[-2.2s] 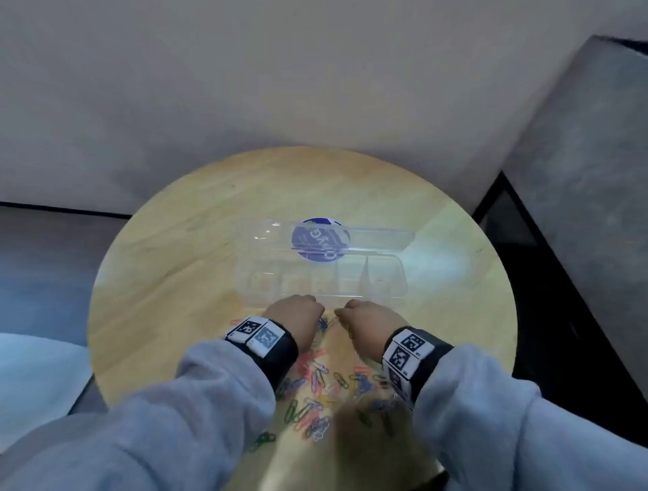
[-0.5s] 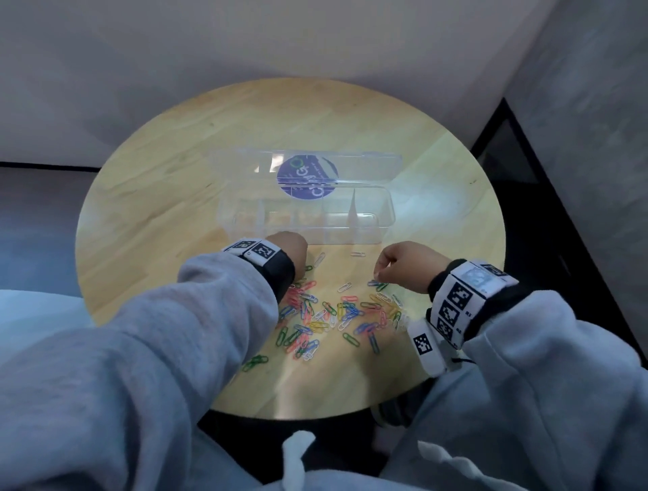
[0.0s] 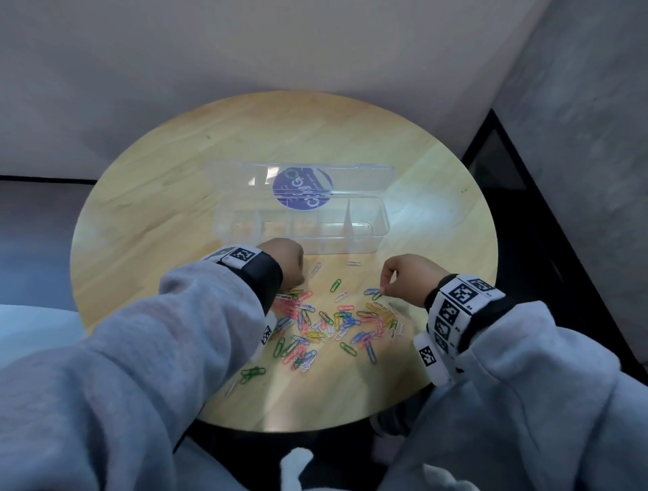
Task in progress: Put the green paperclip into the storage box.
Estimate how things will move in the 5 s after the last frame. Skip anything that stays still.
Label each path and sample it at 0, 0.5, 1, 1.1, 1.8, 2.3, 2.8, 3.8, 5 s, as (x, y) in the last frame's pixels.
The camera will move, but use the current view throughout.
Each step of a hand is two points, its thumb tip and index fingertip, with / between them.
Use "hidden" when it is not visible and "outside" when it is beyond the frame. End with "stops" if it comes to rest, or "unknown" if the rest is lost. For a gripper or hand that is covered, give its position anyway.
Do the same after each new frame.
bunch of green paperclips: (335, 285) (342, 287) (336, 265) (328, 256) hidden hidden hidden hidden (310, 299)
bunch of green paperclips: (378, 295) (380, 290) (382, 286) (386, 287) hidden hidden (372, 292) hidden (346, 291)
left hand: (295, 272)/(295, 273) (333, 286)/(329, 285) (329, 270)/(338, 257) (319, 261)/(340, 253) (330, 305)/(334, 299) (327, 313)/(320, 305) (330, 293)/(325, 297) (307, 304)/(316, 301) (303, 304)/(302, 296)
right hand: (386, 286)/(384, 287) (386, 291)/(380, 290) (386, 295)/(397, 291) (394, 295)/(400, 289) (366, 310)/(376, 308) (366, 310)/(371, 312) (362, 288)/(369, 283) (361, 310)/(347, 311) (351, 301)/(343, 293)

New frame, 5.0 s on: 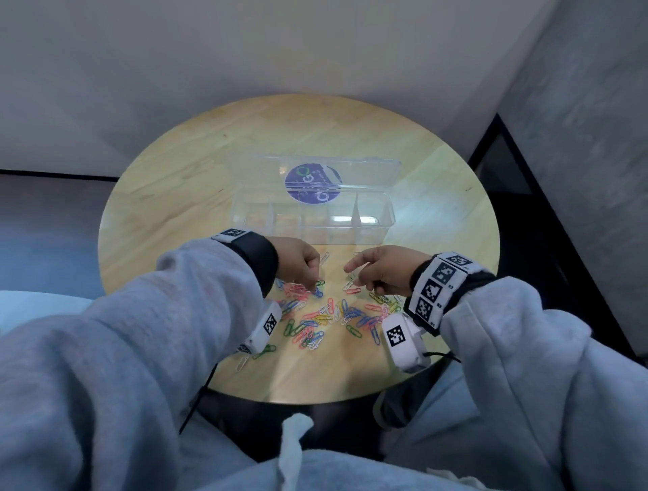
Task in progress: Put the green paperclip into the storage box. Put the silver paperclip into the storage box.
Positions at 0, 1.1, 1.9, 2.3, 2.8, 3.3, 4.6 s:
bunch of green paperclips: (319, 282) (317, 230) (366, 198) (369, 221) stops
bunch of green paperclips: (353, 277) (369, 241) (394, 201) (373, 222) stops
left hand: (313, 287)/(312, 279) (323, 195)/(339, 218) (353, 207)/(371, 190) (370, 197)/(385, 183) (340, 276)/(336, 274) (356, 292)/(340, 284) (378, 294)/(377, 287)
right hand: (358, 286)/(351, 278) (375, 221)/(353, 227) (401, 209)/(393, 191) (410, 210)/(399, 199) (394, 291)/(395, 284) (393, 292)/(399, 287) (397, 307)/(405, 304)

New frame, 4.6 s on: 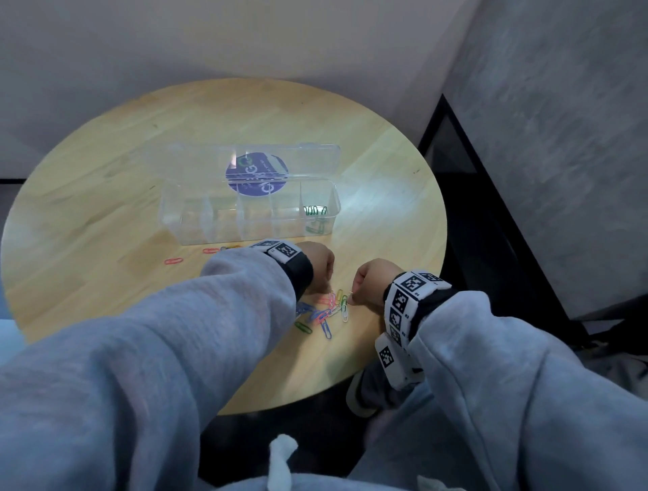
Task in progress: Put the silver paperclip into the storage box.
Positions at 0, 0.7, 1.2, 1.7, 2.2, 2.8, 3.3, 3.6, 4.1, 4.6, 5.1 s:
bunch of silver paperclips: hidden hidden hidden (375, 275) hidden hidden (376, 267) (352, 252) hidden hidden hidden
left hand: (329, 286)/(326, 280) (330, 264)/(315, 263) (320, 250)/(314, 248) (332, 316)/(333, 304) (330, 303)/(334, 298) (325, 298)/(330, 297) (327, 283)/(323, 281) (292, 226)/(291, 220) (279, 298)/(288, 291) (279, 309)/(290, 305) (290, 280)/(287, 280)
right hand: (348, 298)/(356, 294) (349, 295)/(356, 296) (351, 268)/(353, 264) (369, 267)/(363, 269) (343, 311)/(368, 309) (351, 307)/(360, 301) (355, 267)/(358, 264) (347, 244)/(337, 244) (332, 280)/(325, 279) (335, 281)/(323, 280) (330, 275)/(326, 270)

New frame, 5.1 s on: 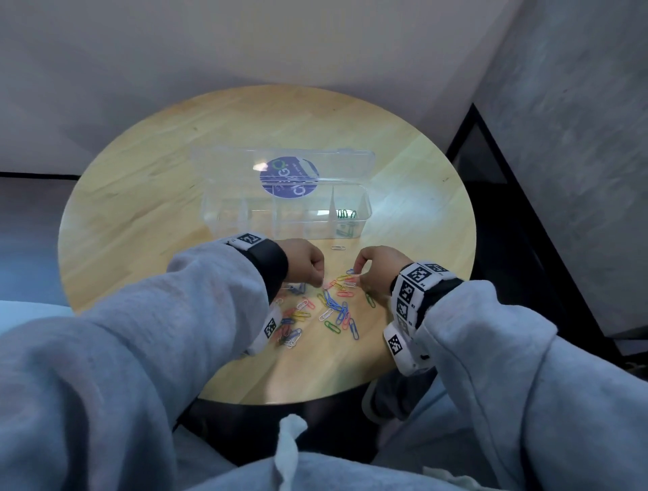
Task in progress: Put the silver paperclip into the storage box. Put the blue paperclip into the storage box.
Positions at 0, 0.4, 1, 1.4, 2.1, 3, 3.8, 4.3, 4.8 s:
bunch of silver paperclips: hidden (298, 256) (291, 213) (301, 198) hidden (315, 214) stops
bunch of silver paperclips: hidden hidden (355, 235) (338, 201) hidden (321, 214) stops
left hand: (321, 280)/(319, 279) (303, 252)/(303, 248) (291, 204)/(307, 201) (300, 169)/(315, 186) (336, 207)/(341, 206) (326, 298)/(332, 295) (315, 248)/(319, 242) (324, 300)/(326, 294) (318, 283)/(315, 280)
right hand: (360, 277)/(355, 272) (355, 280)/(348, 282) (341, 229)/(343, 220) (340, 191)/(330, 186) (372, 206)/(366, 206) (354, 329)/(365, 320) (357, 281)/(350, 278) (348, 308)/(334, 306) (341, 301)/(342, 300)

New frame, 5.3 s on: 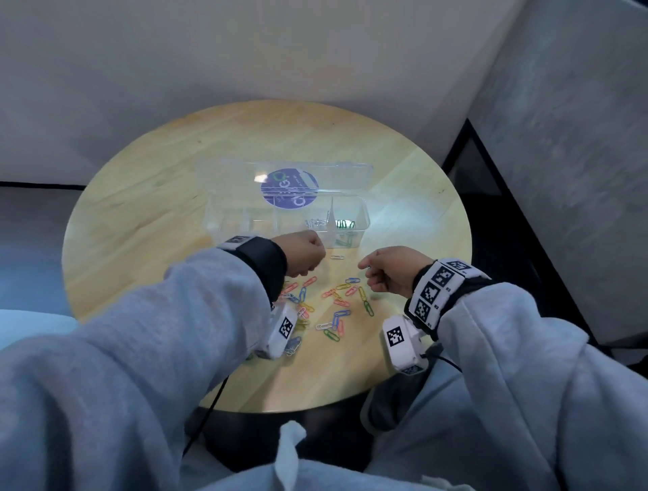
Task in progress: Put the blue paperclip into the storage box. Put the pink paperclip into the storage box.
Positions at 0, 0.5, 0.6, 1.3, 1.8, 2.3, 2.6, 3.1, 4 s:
bunch of blue paperclips: hidden (367, 261) (366, 266) hidden hidden (398, 270) (389, 271) (335, 232) hidden
left hand: (316, 255)/(324, 259) (337, 310)/(338, 304) (333, 313)/(336, 307) (340, 305)/(332, 302) (337, 275)/(335, 270) (347, 313)/(338, 309) (348, 318)/(339, 317) (293, 217)/(285, 208) (287, 214)/(296, 211)
right hand: (373, 270)/(364, 268) (379, 264)/(363, 256) (382, 270)/(362, 263) (360, 274)/(354, 270) (354, 290)/(358, 288) (380, 262)/(382, 258) (377, 262)/(370, 262) (338, 229)/(321, 222) (333, 211)/(322, 213)

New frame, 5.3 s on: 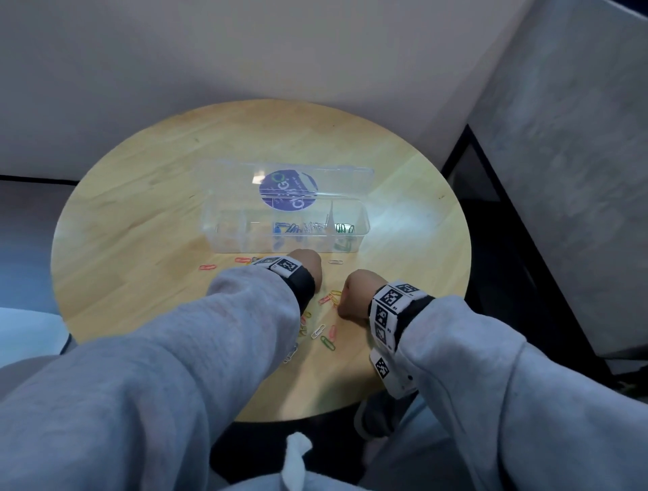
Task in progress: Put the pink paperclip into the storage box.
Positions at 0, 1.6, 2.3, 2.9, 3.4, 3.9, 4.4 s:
left hand: (305, 281)/(298, 286) (324, 307)/(313, 302) (279, 273)/(281, 273) (269, 301)/(279, 293) (275, 302)/(272, 297) (275, 306)/(267, 303) (282, 304)/(277, 300)
right hand: (343, 305)/(350, 309) (343, 324)/(350, 312) (327, 302)/(322, 303) (300, 317)/(314, 315) (311, 307)/(321, 315) (312, 301)/(322, 300) (312, 296)/(318, 293)

